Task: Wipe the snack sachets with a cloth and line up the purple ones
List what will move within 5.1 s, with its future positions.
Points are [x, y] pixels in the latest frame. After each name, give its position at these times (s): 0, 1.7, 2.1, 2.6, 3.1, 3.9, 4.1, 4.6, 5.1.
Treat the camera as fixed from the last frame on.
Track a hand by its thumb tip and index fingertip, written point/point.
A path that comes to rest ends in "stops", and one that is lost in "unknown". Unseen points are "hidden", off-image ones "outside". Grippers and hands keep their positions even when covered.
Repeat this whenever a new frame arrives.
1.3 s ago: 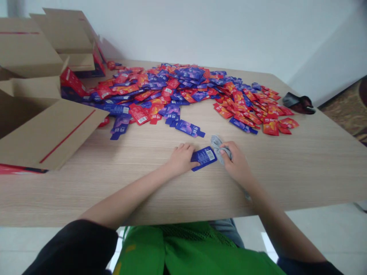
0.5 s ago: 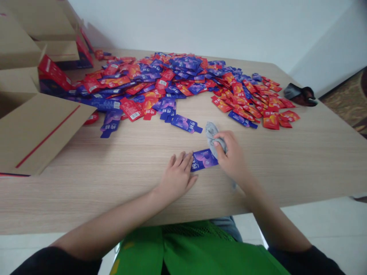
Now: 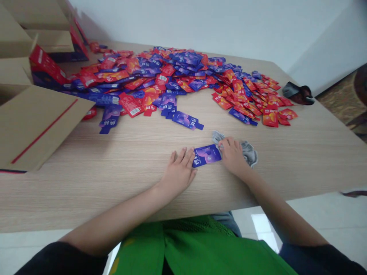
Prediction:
grey cloth: [244, 151] [213, 134] [213, 134] [213, 134] [232, 154] [202, 146] [216, 139] [217, 141] [220, 135]
purple sachet: [206, 156] [185, 58] hidden hidden hidden hidden hidden hidden hidden
purple sachet: [186, 120] [186, 120] [186, 120] [183, 125] [195, 159] [194, 156] [202, 152] [202, 151] [205, 149]
left hand: [195, 169]/[195, 155] [181, 54]/[177, 50] [171, 69]/[171, 69] [180, 125]/[181, 119] [183, 155]/[191, 148] [189, 168]/[195, 157] [190, 167]/[196, 154] stops
right hand: [223, 147]/[219, 145] [190, 59]/[189, 64] [189, 60]/[194, 59] [187, 133]/[182, 123] [217, 133]/[209, 125] [202, 152]/[201, 147] [217, 137]/[212, 135] [220, 141]/[215, 137] [221, 140]/[215, 137]

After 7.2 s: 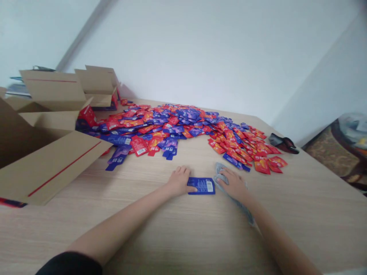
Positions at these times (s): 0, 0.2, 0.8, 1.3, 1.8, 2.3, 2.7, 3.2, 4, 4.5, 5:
grey cloth: [222, 180] [235, 195] [222, 175] [222, 175] [231, 190] [191, 172] [216, 177] [214, 175] [220, 189] [222, 188] [191, 176]
purple sachet: [201, 186] [203, 184] [190, 115] hidden hidden hidden hidden hidden hidden hidden hidden
purple sachet: [170, 150] [170, 150] [170, 150] [171, 154] [185, 170] [185, 188] [191, 184] [192, 182] [191, 184] [194, 177] [185, 188]
purple sachet: hidden hidden hidden [195, 133] [205, 151] stops
left hand: [196, 191]/[192, 178] [195, 188]/[197, 183] [174, 129]/[174, 126] [176, 147]/[172, 142] [174, 165]/[177, 164] [180, 201]/[183, 191] [180, 200]/[185, 188] [180, 199]/[186, 187] [185, 178]/[194, 171] [184, 189]/[185, 190] [182, 204]/[186, 193]
right hand: [223, 178]/[221, 175] [218, 176]/[216, 167] [197, 123]/[191, 117] [194, 134]/[191, 129] [222, 186]/[221, 174] [191, 180]/[189, 173] [213, 175]/[208, 170] [211, 176]/[205, 172] [218, 180]/[214, 175] [220, 179]/[217, 174] [187, 186]/[181, 178]

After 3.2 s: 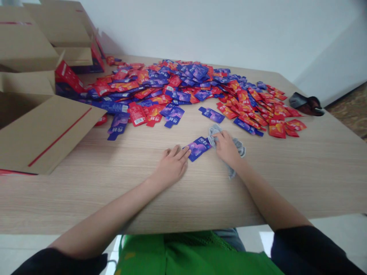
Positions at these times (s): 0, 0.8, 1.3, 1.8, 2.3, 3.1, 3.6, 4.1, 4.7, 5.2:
grey cloth: [221, 140] [226, 152] [227, 152] [195, 142] [197, 144] [238, 163] [238, 163] [238, 163] [242, 153] [246, 151]
purple sachet: [198, 147] [196, 149] [200, 142] [191, 153] [197, 155] [210, 140] [199, 89] hidden hidden hidden
purple sachet: [168, 111] [168, 111] [168, 111] [168, 111] [168, 111] [168, 111] [170, 114] [171, 117] [194, 144] [200, 150]
left hand: [186, 163]/[191, 152] [190, 143]/[200, 136] [190, 154]/[190, 155] [189, 167]/[191, 158] [186, 164]/[192, 157] [206, 151]/[199, 136] [186, 95]/[193, 91] [175, 111]/[171, 105] [183, 141]/[187, 140] [190, 165]/[193, 150]
right hand: [218, 141]/[211, 137] [226, 145]/[222, 140] [228, 143]/[226, 138] [193, 151]/[186, 144] [206, 151]/[194, 144] [214, 142]/[210, 129] [215, 96]/[205, 87] [209, 99]/[208, 91] [230, 144]/[226, 139] [229, 141]/[224, 134]

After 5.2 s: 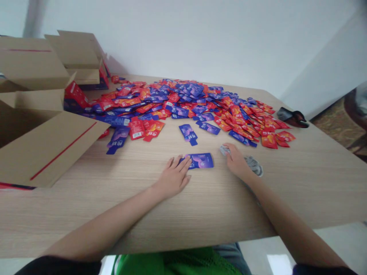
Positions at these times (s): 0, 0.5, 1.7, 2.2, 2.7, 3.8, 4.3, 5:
grey cloth: [244, 162] [230, 161] [220, 157] [226, 155] [238, 157] [227, 138] [250, 103] [245, 104]
purple sachet: [199, 161] [196, 160] [199, 157] [200, 160] [203, 155] [199, 170] [195, 162] [189, 153]
left hand: [189, 176]/[192, 161] [188, 174]/[192, 162] [188, 159]/[189, 152] [189, 168]/[194, 159] [192, 166]/[194, 159] [183, 157]/[189, 157] [178, 157]/[185, 156] [181, 150]/[184, 151]
right hand: [226, 152]/[220, 145] [211, 162]/[204, 151] [217, 143]/[211, 137] [208, 152]/[204, 152] [218, 150]/[214, 148] [226, 134]/[222, 132] [258, 93]/[256, 89] [215, 116]/[211, 116]

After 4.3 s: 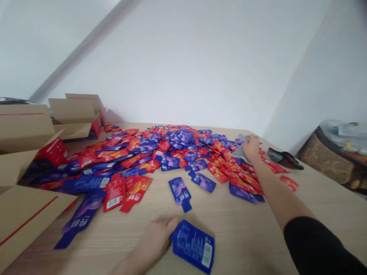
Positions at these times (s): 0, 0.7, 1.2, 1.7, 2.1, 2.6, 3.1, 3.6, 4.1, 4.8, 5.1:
purple sachet: [193, 245] [184, 232] [179, 230] [180, 228] [168, 225] [173, 220] [171, 222] [169, 218] stops
purple sachet: [180, 192] [180, 192] [180, 192] [180, 192] [179, 189] [189, 197] [181, 218] [181, 219] [184, 219] [177, 216] [176, 216]
purple sachet: [203, 182] [203, 182] [203, 182] [203, 182] [203, 182] [203, 182] [203, 182] [203, 182] [201, 180] [188, 215] [189, 217]
left hand: [169, 236]/[179, 232] [174, 225]/[178, 225] [177, 227]/[178, 230] [174, 210]/[175, 224] [166, 213]/[164, 212] [174, 235]/[172, 213] [176, 231]/[170, 210] [182, 241]/[183, 214] [184, 242]/[186, 218] [185, 242]/[185, 220] [189, 242]/[192, 217]
right hand: [247, 141]/[244, 137] [210, 169]/[206, 167] [173, 260]/[174, 229] [175, 224]/[179, 245] [173, 198]/[179, 184] [198, 196]/[190, 195] [187, 220]/[175, 209] [189, 232]/[178, 209] [205, 188]/[205, 180] [190, 218]/[187, 206] [192, 217]/[184, 211]

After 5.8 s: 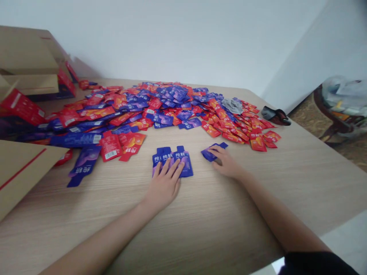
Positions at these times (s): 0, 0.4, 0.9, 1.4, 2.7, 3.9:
purple sachet: [183, 163] [183, 163] [182, 161] [178, 160] [178, 161] [175, 164]
purple sachet: [213, 152] [214, 166] [207, 151] [189, 158] [191, 159] [185, 162]
purple sachet: hidden hidden hidden hidden [203, 138] [196, 161]
left hand: [180, 179]/[185, 164] [182, 185]/[190, 171] [185, 185]/[189, 170] [185, 187]/[185, 167] [182, 186]/[188, 167] [133, 137]/[130, 126]
right hand: [214, 159]/[208, 150] [209, 171]/[213, 158] [215, 164]/[207, 152] [189, 163]/[184, 157] [205, 145]/[200, 134] [226, 131]/[234, 124]

